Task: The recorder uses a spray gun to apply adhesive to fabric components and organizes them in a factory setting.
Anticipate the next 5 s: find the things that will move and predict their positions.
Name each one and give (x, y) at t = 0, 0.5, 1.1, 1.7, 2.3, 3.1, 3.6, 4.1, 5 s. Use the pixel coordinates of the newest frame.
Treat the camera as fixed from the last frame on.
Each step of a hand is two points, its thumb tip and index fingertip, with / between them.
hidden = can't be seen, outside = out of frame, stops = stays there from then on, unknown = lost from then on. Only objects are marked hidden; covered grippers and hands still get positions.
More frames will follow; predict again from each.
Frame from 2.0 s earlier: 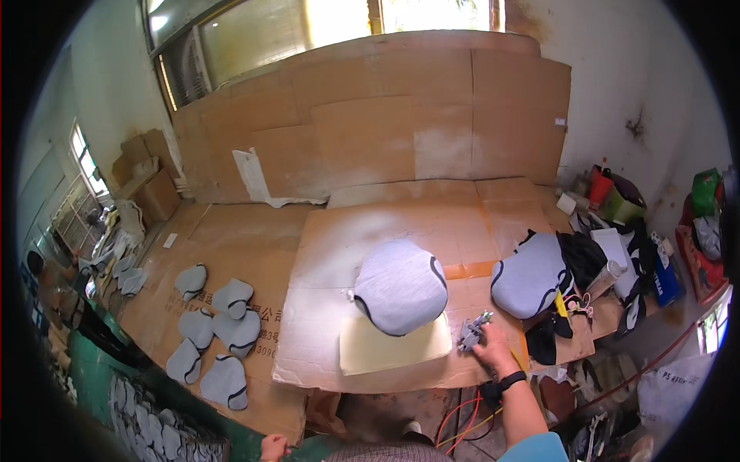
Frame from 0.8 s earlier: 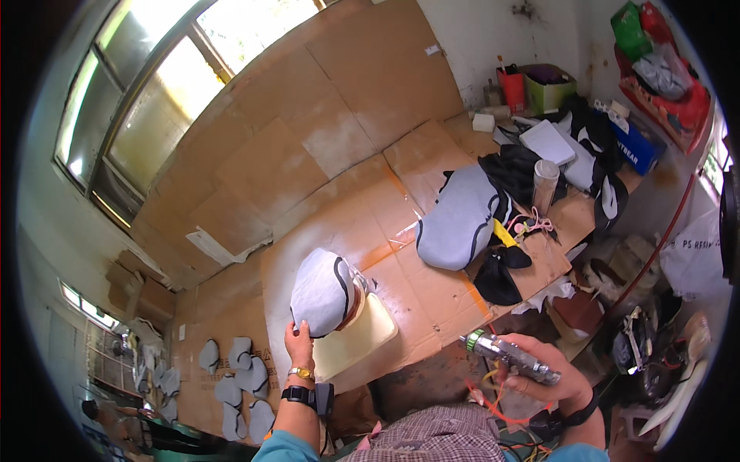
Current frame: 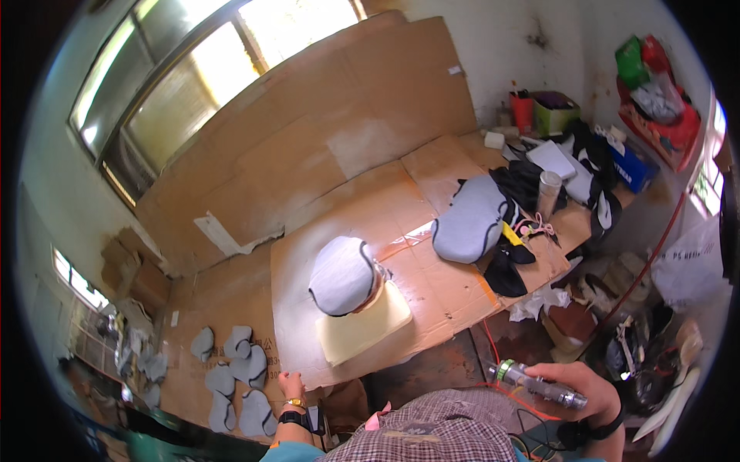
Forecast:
metal spray gun: (538, 385) (363, 431) (293, 374) (369, 290) (515, 324) (473, 387) (284, 414) (337, 365) (500, 271)
left hand: (298, 373)/(289, 371) (301, 377)/(296, 375) (299, 410)/(298, 408) (328, 441)/(330, 442) (301, 412)/(301, 411) (310, 408)/(310, 406) (302, 395)/(303, 392) (300, 410)/(301, 407) (302, 357)/(301, 354)
right hand: (538, 414)/(527, 374) (372, 454)/(352, 415) (298, 397)/(287, 353) (381, 313)/(354, 269) (517, 352)/(501, 300) (470, 418)/(464, 367) (296, 436)/(273, 393) (346, 386)/(325, 337) (507, 315)/(491, 252)

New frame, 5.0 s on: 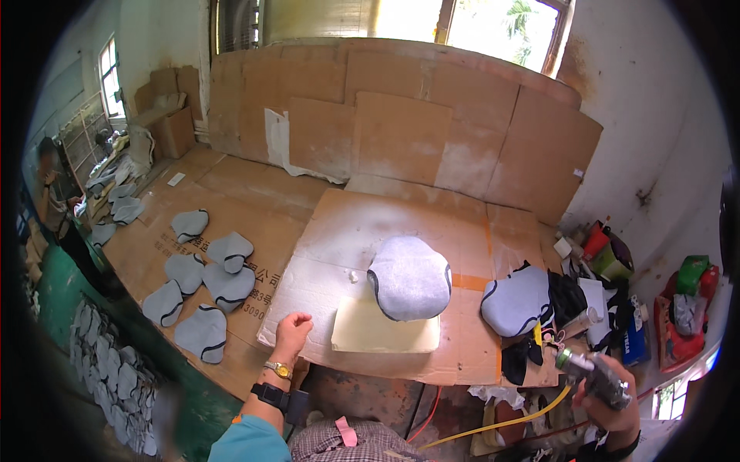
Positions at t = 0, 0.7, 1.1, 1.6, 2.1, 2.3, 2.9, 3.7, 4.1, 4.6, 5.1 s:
metal spray gun: (593, 377) (590, 368) (564, 363) (458, 358) (477, 399) (485, 420) (455, 390) (547, 415) outside (470, 457) (541, 422)
gray fabric shoe upper: (409, 277) (409, 277) (407, 282) (212, 352) (235, 371) stops
left hand: (311, 323)/(311, 319) (387, 310)/(383, 314) (380, 304)/(377, 306) (225, 364)/(228, 364) (257, 373)/(256, 371) (263, 363)/(266, 365) (238, 347)/(245, 356) (368, 310)/(368, 307) (377, 298)/(380, 296) (295, 310)/(300, 306) (272, 344)/(274, 345)
right hand: (582, 405)/(592, 360) (583, 393)/(591, 350) (553, 383)/(563, 344) (460, 371)/(449, 349) (469, 416)/(468, 385) (479, 431)/(480, 402) (442, 407)/(454, 367) (537, 431)/(553, 398) outside/(520, 444) outside/(473, 435) (526, 446)/(536, 409)

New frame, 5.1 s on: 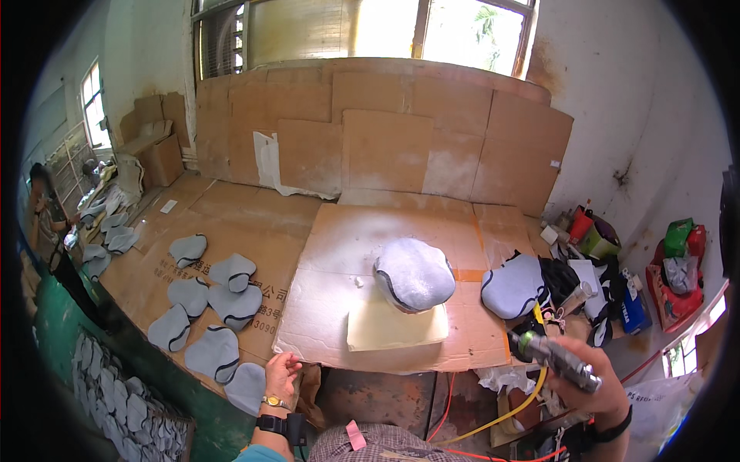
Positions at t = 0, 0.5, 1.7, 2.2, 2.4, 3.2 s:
metal spray gun: (558, 360) (577, 373) (572, 332) (537, 350) (532, 368) (475, 370)
gray fabric shoe upper: (414, 274) (414, 274) (418, 271) (298, 292) (294, 324) (296, 334)
left hand: (289, 353)/(291, 355) (312, 360)/(314, 361) (402, 294)/(401, 302) (288, 298)/(290, 300) (304, 341)/(307, 344) (314, 365)/(317, 369)
right hand: (552, 386)/(551, 349) (572, 392)/(571, 359) (569, 349)/(571, 320) (533, 361)/(531, 335) (530, 381)/(526, 356) (474, 389)/(473, 349)

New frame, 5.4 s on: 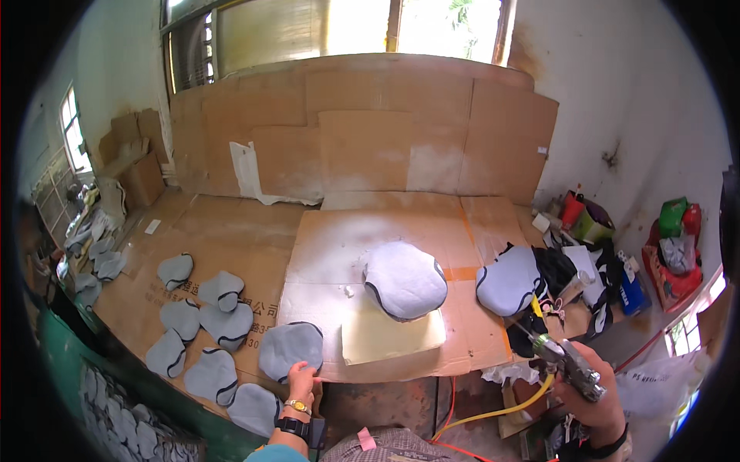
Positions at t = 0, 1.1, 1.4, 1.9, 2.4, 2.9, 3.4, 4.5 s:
metal spray gun: (568, 367) (594, 351) (592, 323) (566, 350) (547, 363) (495, 311) (471, 317) (471, 317)
gray fabric shoe upper: (405, 280) (405, 280) (405, 280) (407, 279) (400, 269) (387, 274) (390, 280) (298, 341)
left hand: (314, 369)/(307, 361) (349, 345)/(348, 342) (382, 325)/(380, 323) (394, 312)/(391, 316) (368, 276)/(368, 278) (362, 277)/(362, 280) (365, 295)/(364, 299) (237, 362)/(244, 353)
right hand: (555, 387)/(563, 349) (588, 369)/(584, 329) (589, 345)/(587, 308) (568, 358)/(565, 329) (548, 376)/(546, 346) (493, 312)/(499, 290) (421, 291)/(415, 283) (451, 254)/(447, 236)

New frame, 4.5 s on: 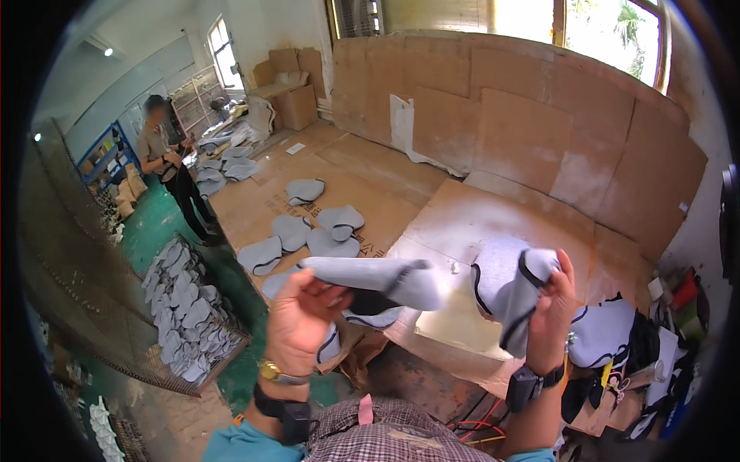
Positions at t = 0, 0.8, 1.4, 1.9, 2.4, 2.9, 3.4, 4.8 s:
gray fabric shoe upper: (376, 314) (376, 314) (384, 295) (304, 276) (175, 302) (164, 334) (165, 341) (165, 341)
gray fabric shoe upper: (370, 281) (219, 324) (230, 388) (201, 380) (172, 376) (160, 352) (177, 370) (171, 373)
gray fabric shoe upper: (526, 298) (511, 276) (511, 276) hidden hidden hidden hidden hidden
gray fabric shoe upper: (259, 255) (259, 255) (259, 255) (259, 255) (259, 255) (259, 255) (259, 255) (220, 246)
gray fabric shoe upper: (290, 231) (290, 231) (290, 231) (290, 231) (290, 231) (290, 231) (290, 231) (238, 210)
left hand: (306, 274)/(317, 270) (200, 334)/(204, 338) (207, 397)/(212, 399) (194, 390)/(198, 392) (166, 380)/(168, 381) (169, 364)/(170, 364) (187, 378)/(191, 382) (209, 257)/(209, 255)
right hand: (555, 270)/(559, 250) (565, 327)/(567, 316) (421, 290)/(423, 277) (330, 246)/(326, 222) (165, 289)/(164, 281) (161, 317)/(167, 315) (200, 322)/(204, 322) (237, 220)/(242, 215)

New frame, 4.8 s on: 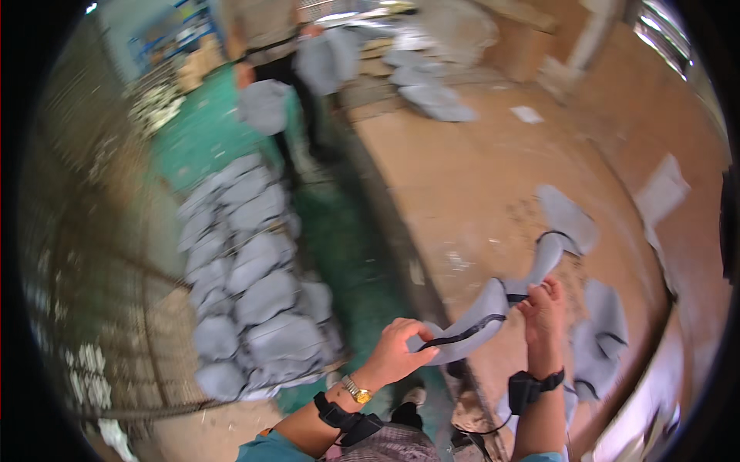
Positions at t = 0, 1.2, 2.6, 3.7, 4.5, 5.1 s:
gray fabric shoe upper: outside outside (526, 439) (260, 274) (250, 255) (250, 255)
gray fabric shoe upper: (468, 327) (267, 349) (280, 356) stops
gray fabric shoe upper: (541, 263) (266, 303) stops
gray fabric shoe upper: (539, 404) (539, 404) (516, 386) (188, 289) (187, 278) (187, 241)
left hand: (433, 350)/(427, 337) (268, 365)/(268, 366) (504, 396)/(508, 387) (219, 306)/(211, 298) (212, 309)/(212, 309) (239, 310)/(245, 321)
right hand: (533, 287)/(542, 276) (423, 367)/(424, 360) (568, 432)/(572, 414) (286, 251)/(292, 229) (298, 260)/(303, 261) (396, 403)/(395, 401)

